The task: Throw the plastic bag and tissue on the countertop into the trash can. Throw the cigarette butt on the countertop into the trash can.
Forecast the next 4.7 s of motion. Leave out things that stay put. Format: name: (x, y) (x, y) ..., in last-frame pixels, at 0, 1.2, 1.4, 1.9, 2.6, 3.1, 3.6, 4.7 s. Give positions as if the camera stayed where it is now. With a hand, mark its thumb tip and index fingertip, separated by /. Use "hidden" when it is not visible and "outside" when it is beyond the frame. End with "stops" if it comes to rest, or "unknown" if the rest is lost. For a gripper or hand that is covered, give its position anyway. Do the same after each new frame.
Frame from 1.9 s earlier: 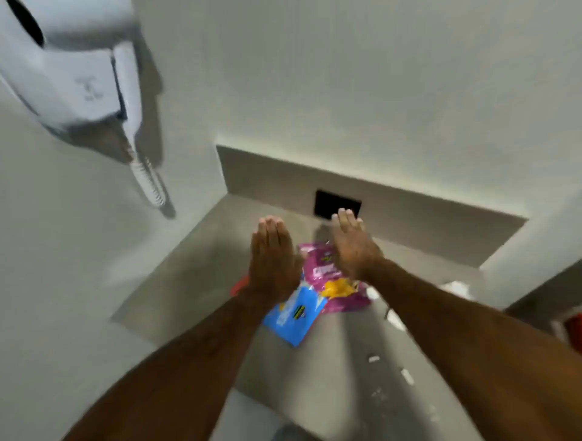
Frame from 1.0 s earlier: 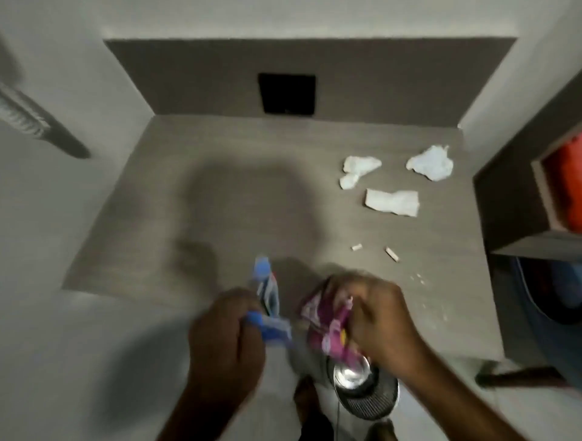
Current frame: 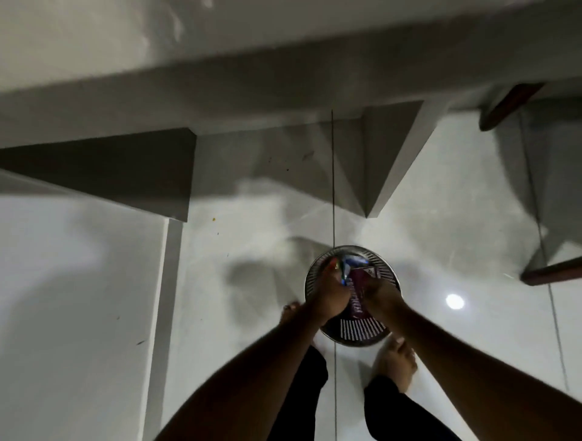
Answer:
blue snack bag: (350, 265) hidden hidden (331, 282) stops
crumpled white tissue: hidden outside outside hidden (368, 287) hidden hidden hidden
left hand: (342, 286)/(350, 272) outside outside unknown
right hand: (361, 294)/(358, 283) outside outside unknown

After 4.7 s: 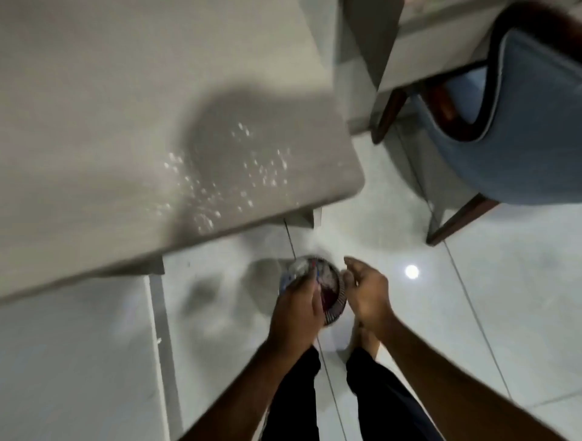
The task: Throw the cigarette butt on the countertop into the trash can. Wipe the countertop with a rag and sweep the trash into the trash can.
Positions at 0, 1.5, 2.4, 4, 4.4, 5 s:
pink-red rag: hidden outside (354, 285) (211, 277) (189, 93) (285, 275)
metal mesh trash can: (314, 291) (314, 291) (313, 290) (272, 303) (282, 303) (290, 302)
left hand: (316, 284)/(317, 265) (307, 0)/outside (303, 314)/(298, 327) (233, 358)/(237, 346) unknown
right hand: (348, 275)/(344, 264) outside (345, 276)/(350, 271) (238, 289)/(204, 274) (174, 151)/(159, 118) (290, 286)/(297, 259)

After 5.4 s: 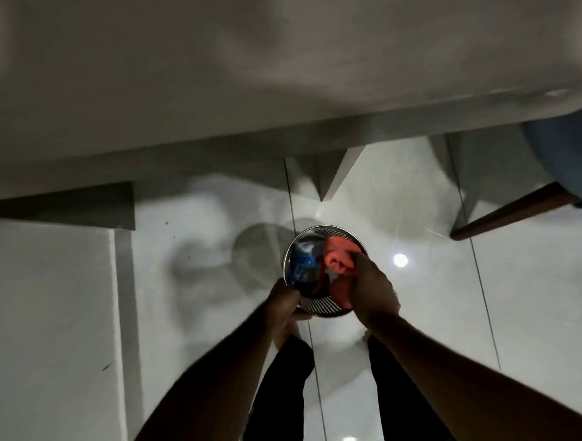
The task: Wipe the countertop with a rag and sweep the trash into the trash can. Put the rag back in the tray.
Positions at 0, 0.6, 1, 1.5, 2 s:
metal mesh trash can: (325, 271) (393, 338) hidden hidden hidden

